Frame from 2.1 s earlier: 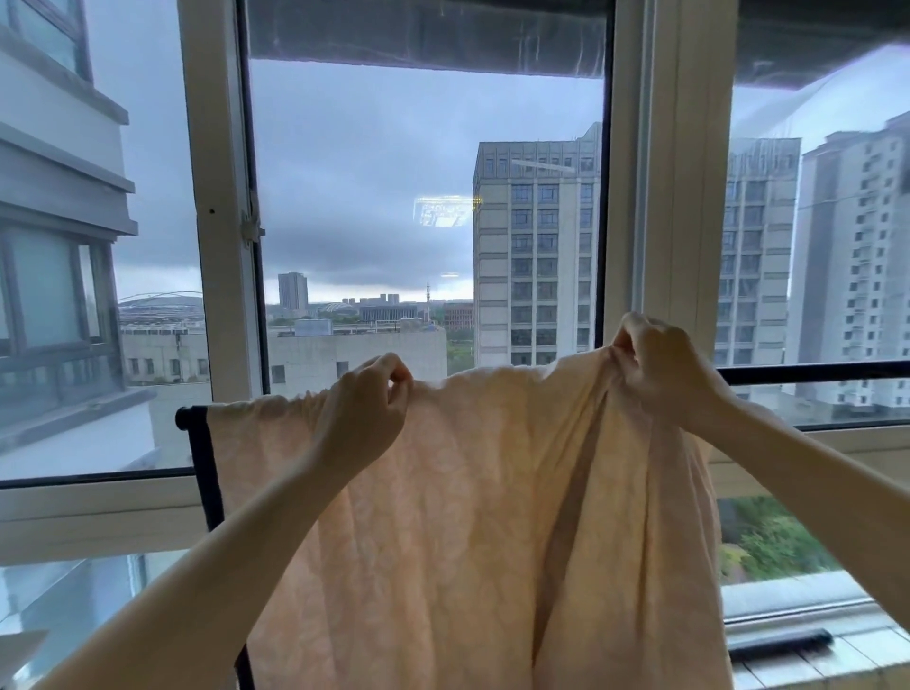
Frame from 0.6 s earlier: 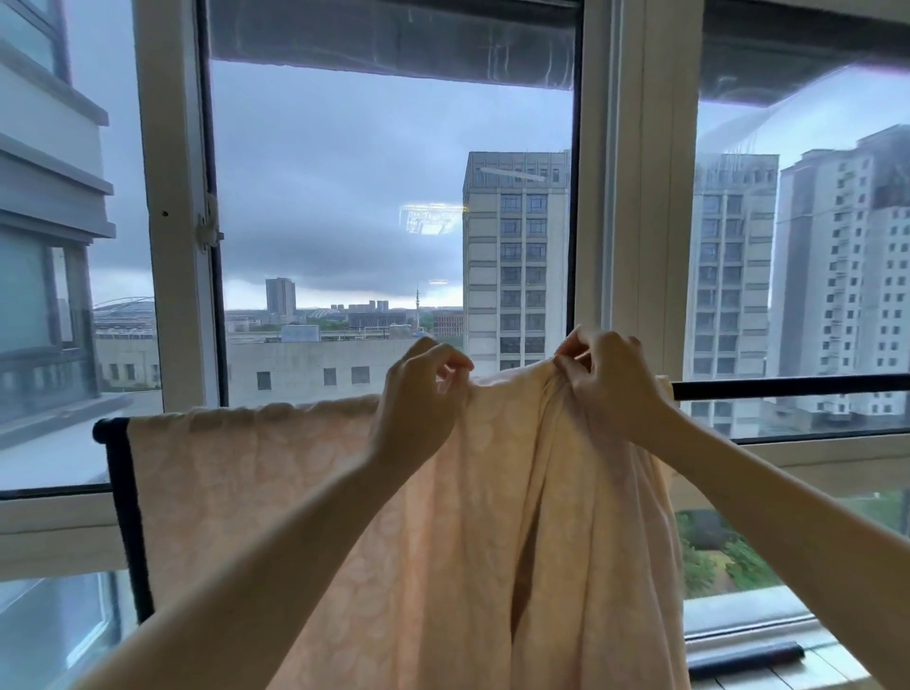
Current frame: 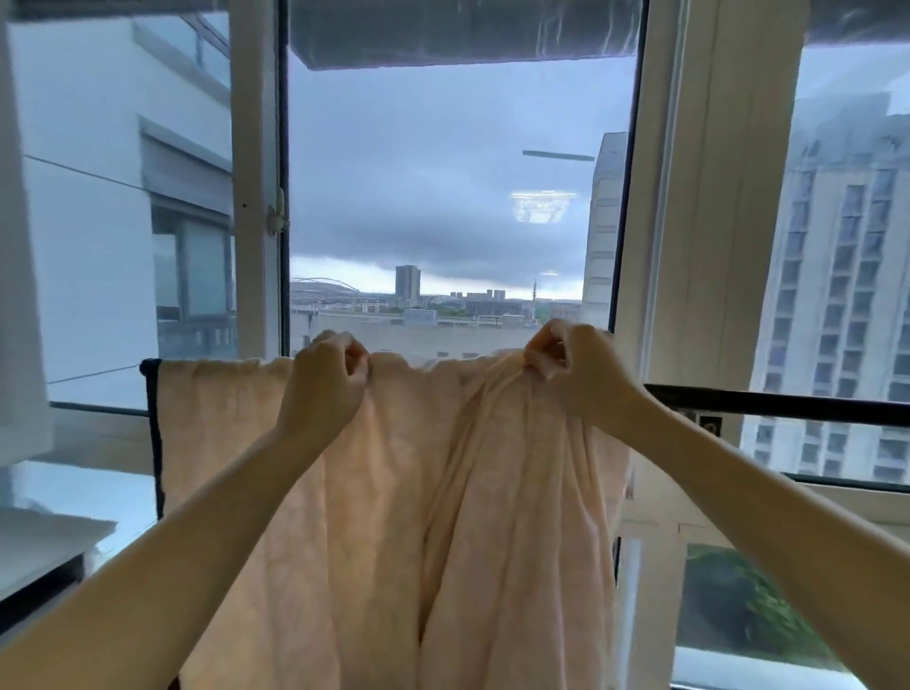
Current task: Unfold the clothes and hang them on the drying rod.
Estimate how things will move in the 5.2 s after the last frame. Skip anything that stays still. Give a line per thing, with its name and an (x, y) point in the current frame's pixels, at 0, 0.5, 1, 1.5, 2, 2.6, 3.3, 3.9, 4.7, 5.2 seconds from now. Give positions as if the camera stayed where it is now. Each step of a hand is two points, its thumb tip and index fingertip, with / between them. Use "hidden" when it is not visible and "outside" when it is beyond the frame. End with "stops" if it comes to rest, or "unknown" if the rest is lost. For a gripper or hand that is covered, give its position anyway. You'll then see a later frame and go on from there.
peach sheet with navy trim: (391, 519) (387, 527) (393, 509) (389, 521) (381, 507) (353, 511) (401, 503) (364, 554) (336, 497) (337, 514)
left hand: (360, 357)/(364, 358) (538, 421)/(526, 402) (569, 396)/(558, 382) (470, 369)/(474, 357) (457, 373)/(439, 334) (372, 354)/(383, 367) (445, 379)/(455, 389) (479, 393)/(431, 363) (331, 300)/(337, 323) (392, 360)/(393, 365)
right hand: (531, 352)/(523, 352) (606, 376)/(572, 372) (605, 398)/(594, 382) (542, 352)/(534, 360) (471, 311)/(457, 328) (439, 358)/(447, 384) (487, 327)/(502, 341) (463, 370)/(459, 380) (453, 292)/(448, 314) (446, 362)/(426, 364)

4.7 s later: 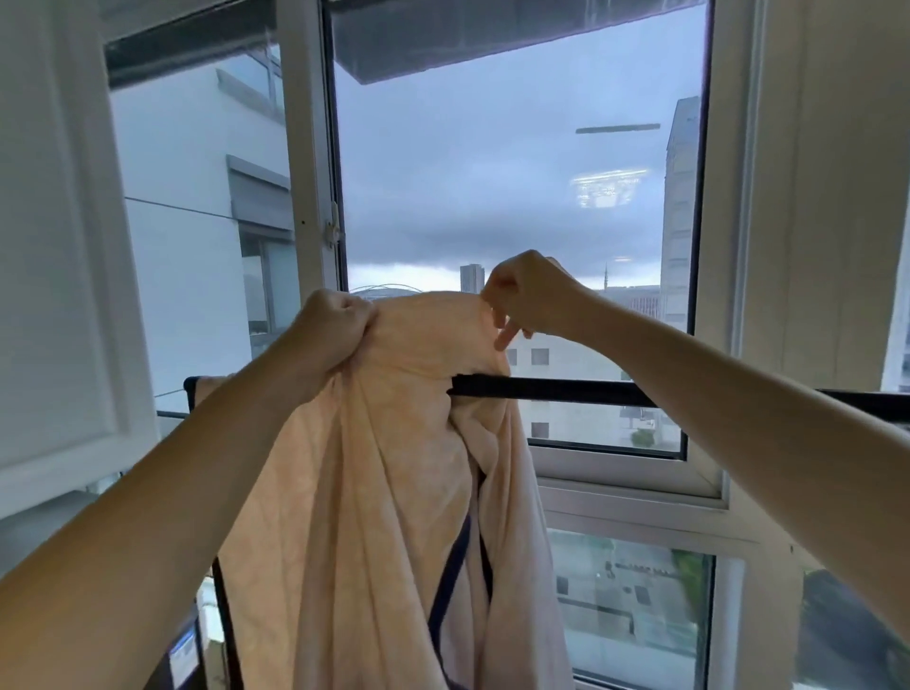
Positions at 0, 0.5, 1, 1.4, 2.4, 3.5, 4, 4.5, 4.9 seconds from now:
peach sheet with navy trim: (384, 512) (384, 530) (387, 539) (400, 490) (472, 530) (446, 518) (453, 496) (471, 512) (471, 528)
left hand: (371, 309)/(377, 332) (432, 369)/(435, 373) (455, 388)/(438, 417) (414, 282)/(429, 300) (600, 325)/(596, 340) (362, 368)/(372, 358) (356, 365)/(368, 382) (387, 357)/(397, 363) (420, 353)/(424, 356)
right hand: (498, 291)/(494, 314) (494, 367)/(473, 370) (497, 366)/(511, 382) (508, 272)/(509, 301) (648, 329)/(627, 325) (418, 386)/(445, 377) (486, 343)/(479, 346) (559, 357)/(571, 376) (491, 364)/(496, 369)

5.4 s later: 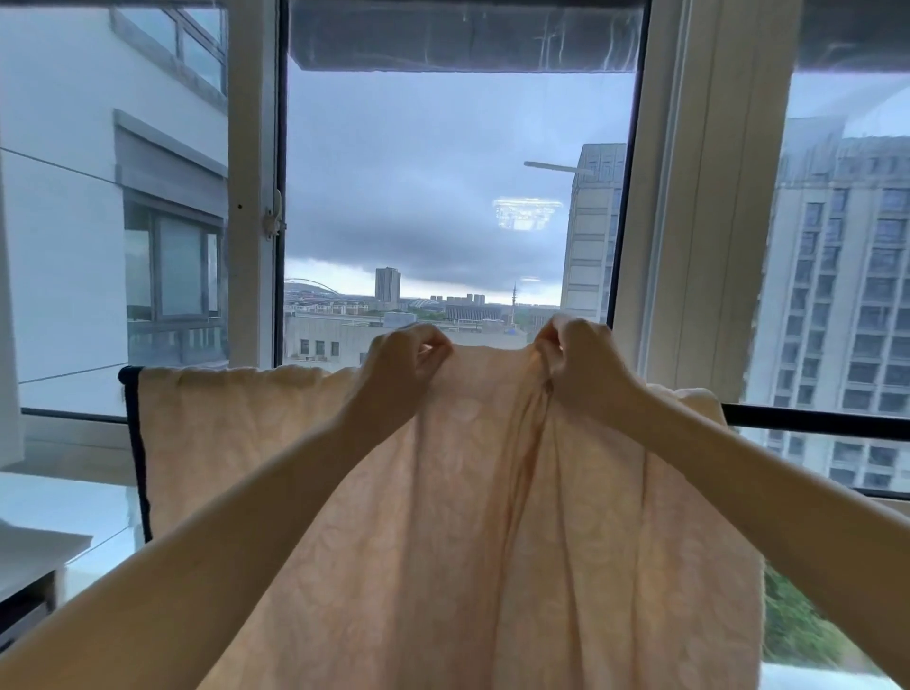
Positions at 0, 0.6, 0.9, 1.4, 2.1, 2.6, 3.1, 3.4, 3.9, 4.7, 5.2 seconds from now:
peach sheet with navy trim: (448, 526) (449, 535) (456, 527) (502, 538) (590, 541) (592, 531) (610, 514) (609, 515) (672, 533) (780, 590) (804, 561)
left hand: (446, 345)/(452, 345) (493, 375)/(496, 375) (476, 362)/(482, 369) (594, 395)/(589, 385) (697, 396)/(690, 388) (672, 366)/(667, 375) (626, 336)/(625, 341) (583, 356)/(592, 364) (806, 399)/(779, 401) (840, 406)/(810, 409) (824, 381)/(823, 387)
right hand: (541, 339)/(533, 342) (574, 372)/(570, 384) (649, 355)/(645, 373) (689, 370)/(675, 379) (788, 372)/(765, 365) (751, 383)/(743, 395) (845, 365)/(831, 370) (832, 362)/(817, 370) (834, 386)/(820, 399) (909, 433)/(885, 414) outside

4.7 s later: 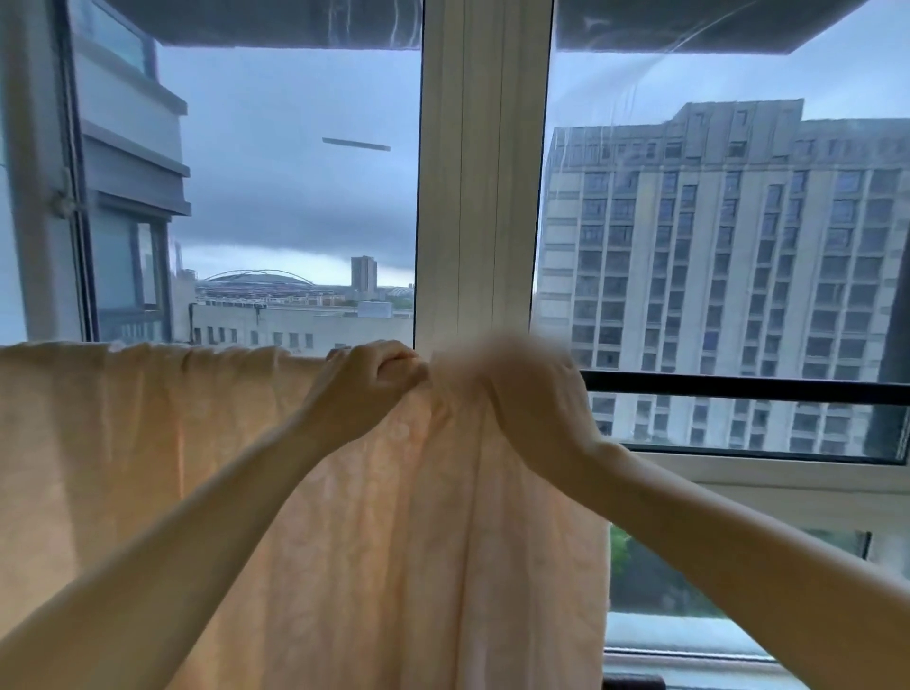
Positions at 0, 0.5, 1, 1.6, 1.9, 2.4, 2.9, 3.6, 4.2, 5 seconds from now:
peach sheet with navy trim: (327, 526) (358, 500) (380, 493) (381, 490) (382, 486) (402, 493) (397, 497) (432, 517) (414, 510) (424, 501)
left hand: (427, 359)/(424, 364) (431, 337)/(429, 343) (457, 346)/(458, 352) (469, 362)/(469, 362) (460, 352)/(464, 356) (457, 351)/(461, 357) (432, 343)/(435, 353) (546, 363)/(542, 367) (477, 356)/(494, 349) (458, 340)/(459, 349)
right hand: (494, 382)/(478, 366) (531, 309)/(511, 320) (548, 350)/(541, 348) (504, 355)/(502, 359) (532, 340)/(536, 351) (559, 353)/(546, 348) (584, 354)/(557, 348) (600, 345)/(593, 352) (594, 361)/(570, 376) (644, 358)/(632, 367)

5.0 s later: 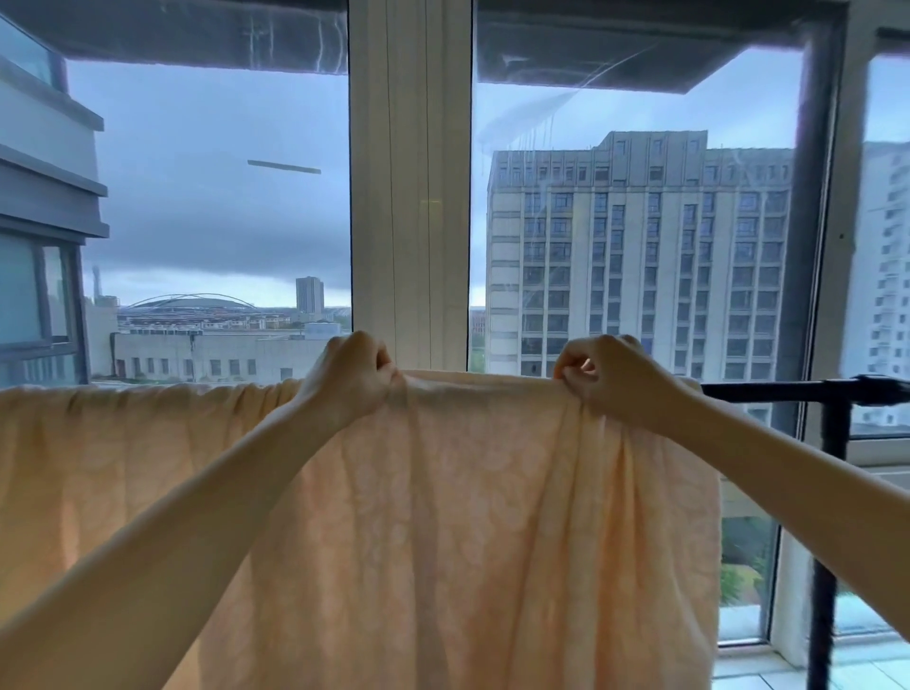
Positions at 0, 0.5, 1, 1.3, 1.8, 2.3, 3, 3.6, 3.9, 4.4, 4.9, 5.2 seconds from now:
peach sheet with navy trim: (355, 534) (417, 535) (464, 564) (486, 581) (488, 565) (496, 551) (552, 556) (553, 550) (571, 550) (546, 532) (584, 542) (588, 558)
left hand: (387, 364)/(389, 372) (523, 382)/(511, 389) (569, 398)/(519, 400) (576, 384)/(531, 400) (542, 357)/(525, 387) (509, 362)/(502, 389) (624, 373)/(616, 381) (620, 378)/(637, 377) (677, 390)/(669, 381) (573, 361)/(572, 368) (668, 376)/(679, 378) (688, 386)/(677, 383)
right hand: (565, 372)/(554, 381) (590, 391)/(567, 383) (624, 381)/(638, 376) (641, 404)/(633, 381) (641, 335)/(643, 356) (681, 366)/(692, 381) (705, 385)/(683, 378) (712, 385)/(694, 377) (742, 396)/(734, 379) (783, 339)/(776, 344) (780, 385)/(773, 375) (796, 389)/(798, 387)

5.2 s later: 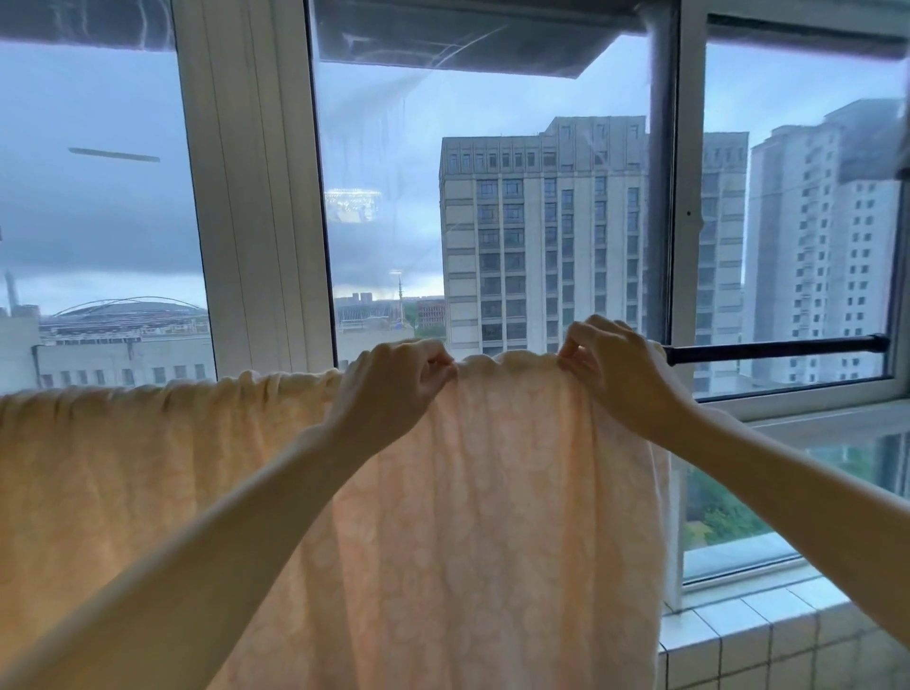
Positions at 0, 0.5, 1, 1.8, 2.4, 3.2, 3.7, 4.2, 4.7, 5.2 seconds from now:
peach sheet with navy trim: (348, 541) (371, 506) (454, 504) (505, 533) (455, 507) (387, 526) (399, 521) (461, 513) (539, 534) (642, 545)
left hand: (456, 364)/(451, 362) (440, 334)/(445, 333) (538, 337)/(527, 351) (532, 349)/(544, 341) (615, 370)/(606, 361) (496, 341)/(524, 356) (567, 355)/(515, 336) (579, 322)/(580, 326) (609, 337)/(605, 320) (708, 321)/(695, 338)
right hand: (561, 360)/(563, 358) (559, 316)/(559, 314) (585, 348)/(586, 352) (665, 366)/(644, 346) (612, 310)/(603, 314) (538, 348)/(527, 348) (536, 306)/(540, 321) (576, 295)/(579, 311) (654, 305)/(647, 313) (698, 325)/(722, 324)

